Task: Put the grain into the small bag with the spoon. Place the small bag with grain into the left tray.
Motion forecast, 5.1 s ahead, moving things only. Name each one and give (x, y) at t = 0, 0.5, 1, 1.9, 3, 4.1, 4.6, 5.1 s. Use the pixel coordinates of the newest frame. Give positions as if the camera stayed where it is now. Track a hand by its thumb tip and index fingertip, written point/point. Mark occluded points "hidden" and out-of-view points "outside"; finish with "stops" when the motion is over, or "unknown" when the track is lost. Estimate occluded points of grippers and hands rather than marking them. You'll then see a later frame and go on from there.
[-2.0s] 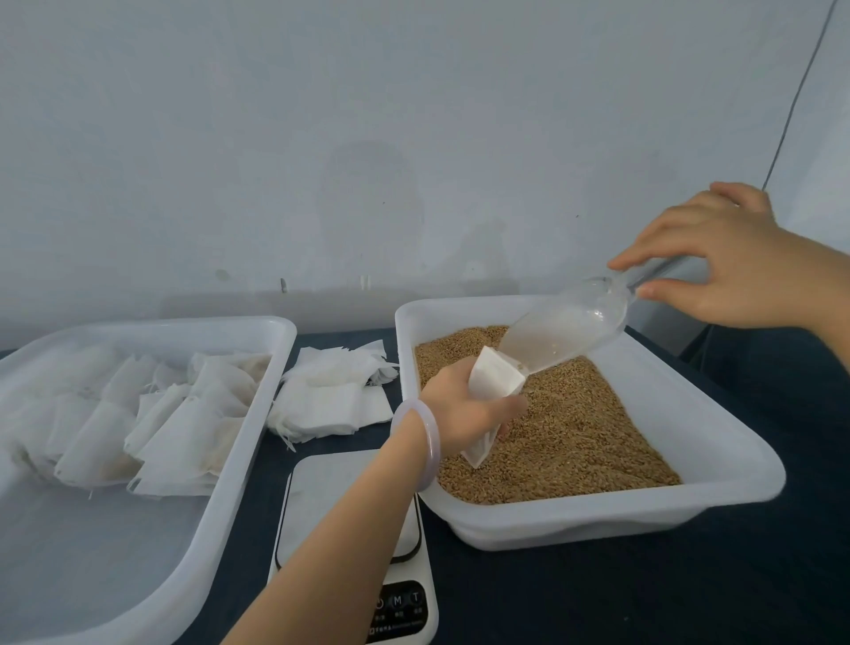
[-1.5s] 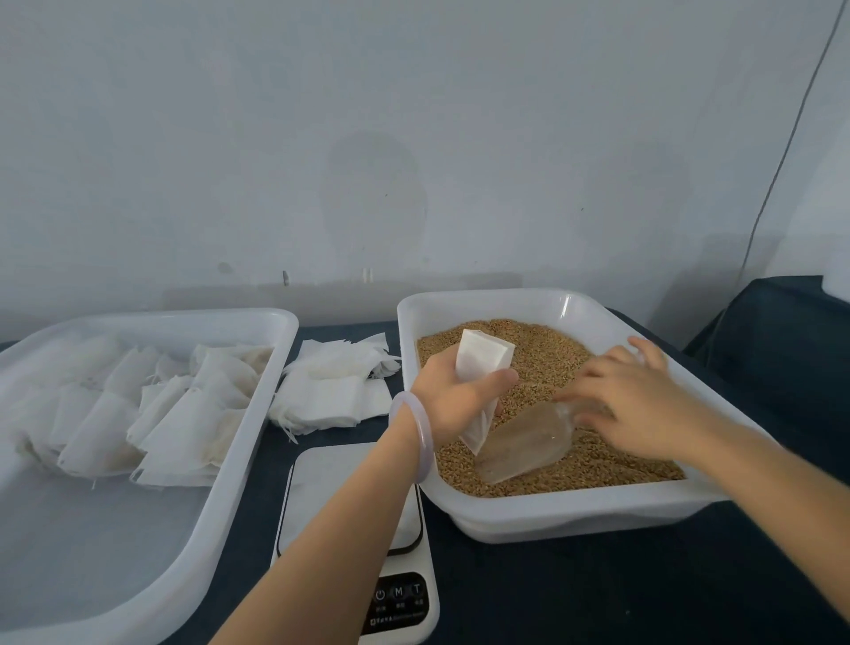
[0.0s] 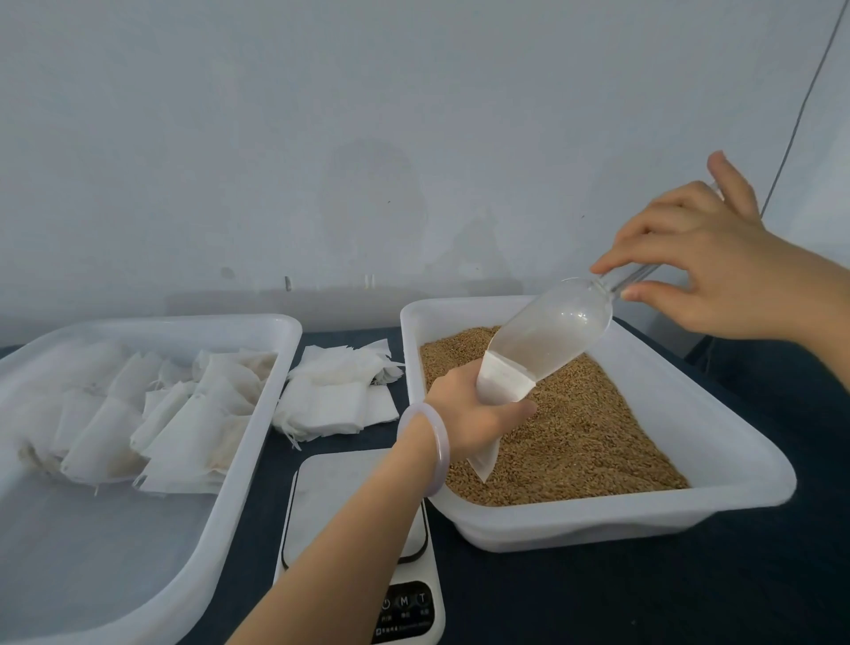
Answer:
clear plastic scoop: (568, 319) (565, 398) (542, 425) (577, 308) (522, 442) (567, 449) stops
small white drawstring bag: (497, 406) (476, 390) (474, 390) (489, 401) (475, 394) (349, 405) (357, 460) (357, 471)
left hand: (536, 401)/(517, 381) (504, 367)/(497, 380) (501, 367)/(495, 378) (528, 390)/(512, 382) (484, 354)/(513, 375) (366, 444)/(359, 433) (356, 465)/(343, 456) (355, 470)/(339, 472)
right hand: (621, 287)/(594, 270) (593, 375)/(570, 356) (567, 408)/(549, 391) (630, 276)/(603, 258) (546, 447)/(536, 422) (352, 420)/(384, 418) (361, 484)/(394, 455) (358, 484)/(386, 461)

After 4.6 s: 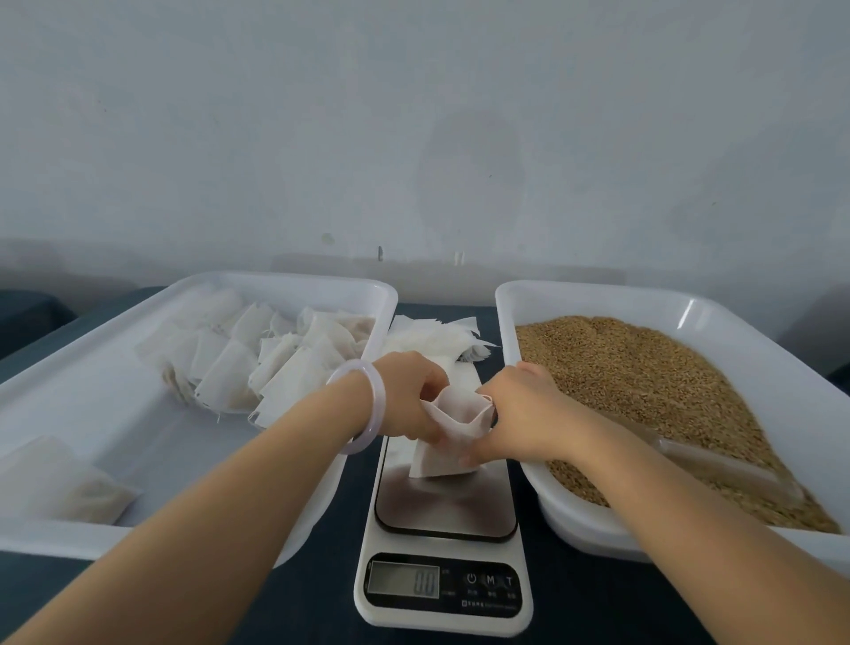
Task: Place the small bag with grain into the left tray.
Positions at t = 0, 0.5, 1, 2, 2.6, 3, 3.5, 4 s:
left hand: (449, 436)/(437, 425) (447, 441)/(432, 441) (452, 449)/(454, 436) (457, 425)/(448, 420) stops
right hand: (453, 456)/(490, 433) (449, 456)/(480, 438) (430, 466)/(481, 438) (438, 468)/(466, 436) stops

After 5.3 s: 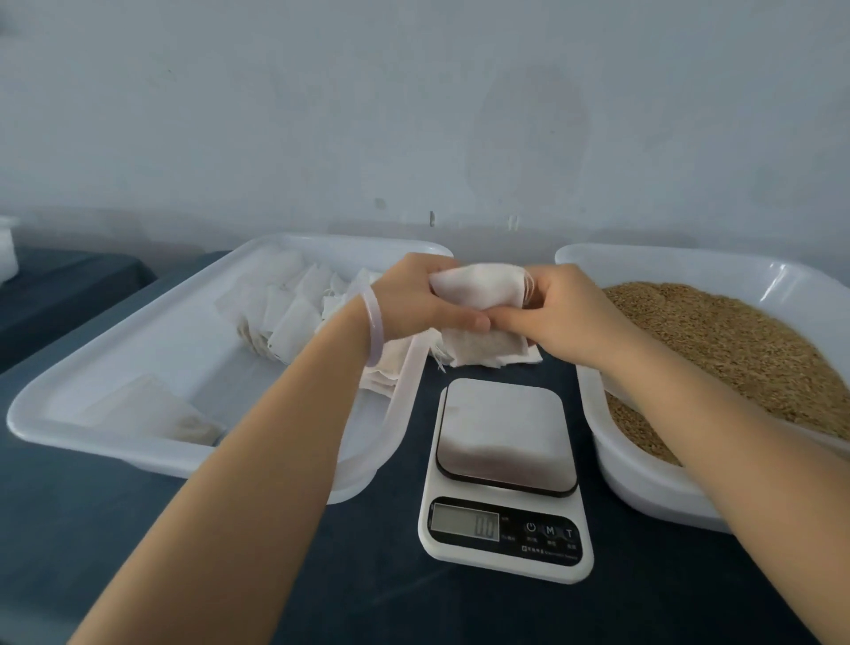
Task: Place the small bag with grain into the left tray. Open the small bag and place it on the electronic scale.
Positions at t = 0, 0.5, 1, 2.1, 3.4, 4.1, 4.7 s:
small white drawstring bag: (481, 309) (417, 320) (370, 328) (387, 306) (378, 302) stops
small white drawstring bag: hidden hidden hidden hidden (486, 311) (534, 309) (527, 317)
right hand: (474, 308)/(483, 305) (420, 301)/(411, 306) (373, 341)/(398, 358) (393, 331)/(382, 334) (499, 299)/(516, 312) (554, 292)/(557, 287) (524, 307)/(528, 278)

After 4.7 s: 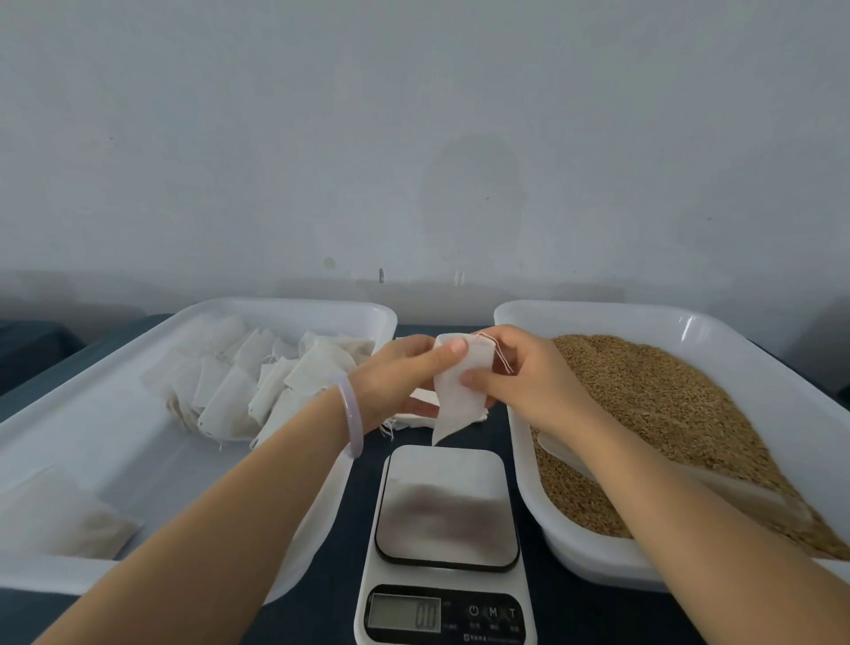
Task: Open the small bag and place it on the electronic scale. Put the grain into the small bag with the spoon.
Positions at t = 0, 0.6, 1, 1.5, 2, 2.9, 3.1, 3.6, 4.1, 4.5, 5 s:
clear plastic scoop: (697, 481) (697, 481) (697, 481) (697, 481) (697, 481) (629, 465) (621, 458) (623, 457) (639, 465) (653, 482) (777, 446)
small white drawstring bag: (460, 386) (445, 413) (456, 403) (451, 415) (452, 407) (456, 426) (454, 417) (456, 424) (459, 418) (461, 406) (583, 412)
left hand: (481, 340)/(478, 366) (457, 393)/(441, 404) (470, 388)/(447, 396) (500, 393)/(496, 405) (476, 375)/(493, 404) (510, 422)/(493, 432) (504, 413)/(486, 418) (502, 420)/(488, 422) (501, 427)/(489, 420) (515, 432)/(498, 409) (612, 446)/(583, 420)
right hand: (458, 374)/(460, 346) (453, 391)/(455, 386) (463, 373)/(473, 390) (456, 366)/(453, 384) (462, 354)/(459, 376) (669, 495)/(662, 472) (666, 475)/(654, 449) (652, 456)/(628, 427) (660, 453)/(634, 429) (686, 473)/(660, 442) (808, 445)/(790, 413)

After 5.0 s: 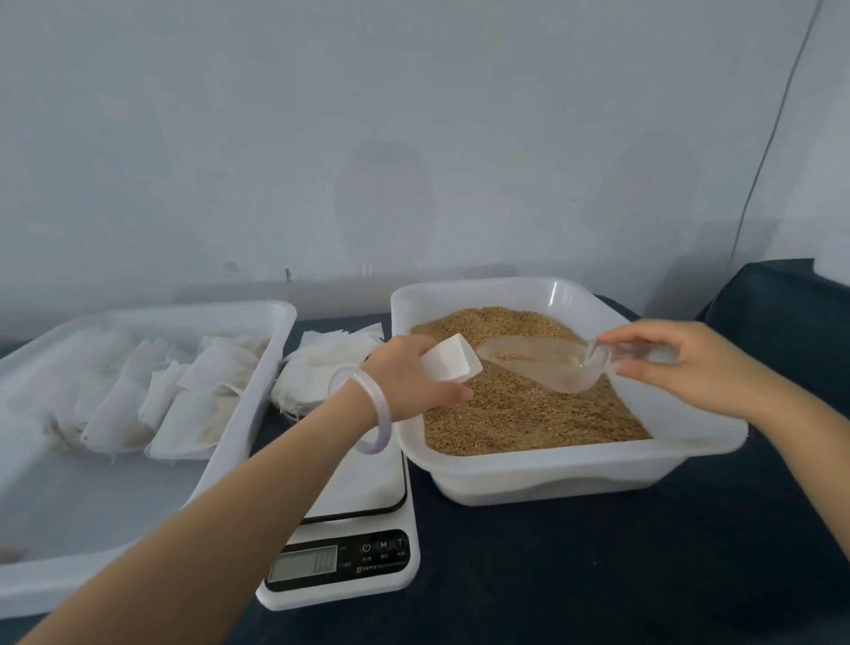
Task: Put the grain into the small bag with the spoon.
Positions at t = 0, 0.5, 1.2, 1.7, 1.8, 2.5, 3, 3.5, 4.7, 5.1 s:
clear plastic scoop: (564, 363) (565, 342) (533, 321) (531, 307) (534, 303) (548, 392) (542, 310) (526, 299) (529, 411) (540, 390)
small white drawstring bag: (446, 366) (477, 379) (466, 379) (461, 376) (459, 376) (457, 374) (459, 376) stops
left hand: (471, 390)/(447, 373) (507, 405)/(478, 381) (500, 395)/(474, 366) (496, 386)/(472, 363) (488, 387)/(469, 363) (483, 381)/(466, 357) (488, 379)/(466, 357) (492, 379)/(470, 359) (482, 374)/(465, 368) (485, 375)/(466, 367)
right hand: (605, 364)/(589, 341) (596, 318)/(574, 297) (571, 285)/(547, 265) (580, 278)/(558, 254) (588, 274)/(570, 252) (586, 379)/(571, 360) (594, 288)/(575, 267) (575, 262)/(548, 242) (552, 388)/(528, 369) (576, 370)/(562, 353)

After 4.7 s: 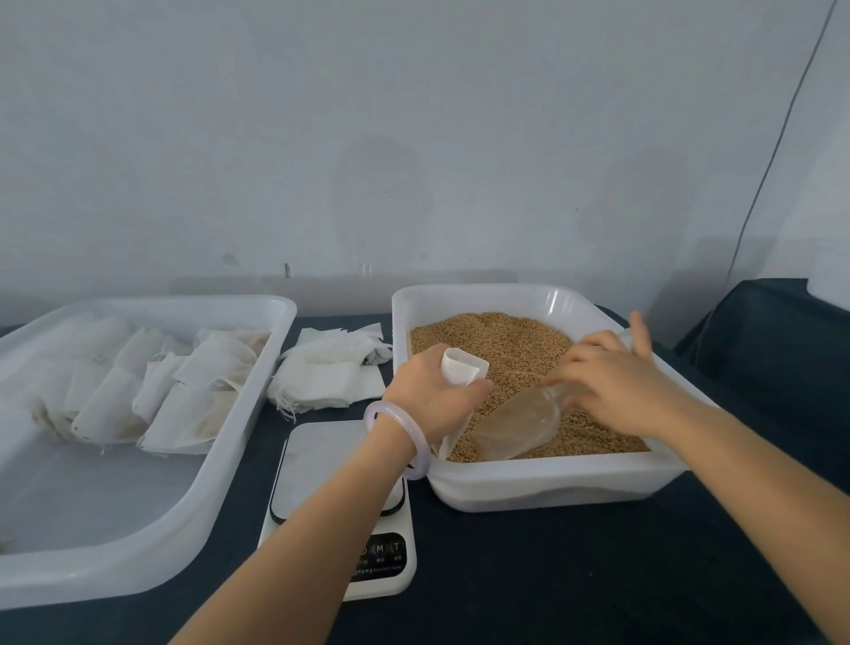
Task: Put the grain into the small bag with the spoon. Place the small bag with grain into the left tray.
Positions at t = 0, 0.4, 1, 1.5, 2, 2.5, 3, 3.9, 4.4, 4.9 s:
clear plastic scoop: (531, 418) (543, 397) (537, 314) (525, 305) (541, 410) (549, 372) (530, 317) (526, 414) (512, 411) (512, 411)
small white drawstring bag: (460, 386) (458, 385) (463, 385) (462, 386) (449, 395) (453, 387) (457, 393) (452, 404) (407, 356) (321, 356)
left hand: (485, 379)/(468, 372) (487, 380)/(468, 371) (497, 383)/(471, 372) (495, 378)/(468, 371) (463, 349)/(462, 357) (502, 387)/(459, 369) (502, 388)/(464, 358) (485, 372)/(466, 361) (437, 311)/(450, 315) (328, 389)/(319, 382)
right hand: (552, 395)/(529, 375) (577, 379)/(564, 361) (583, 278)/(560, 257) (573, 274)/(547, 254) (558, 391)/(538, 374) (588, 363)/(576, 342) (576, 290)/(556, 267) (551, 413)/(536, 389) (401, 369)/(383, 336) (320, 388)/(321, 362)

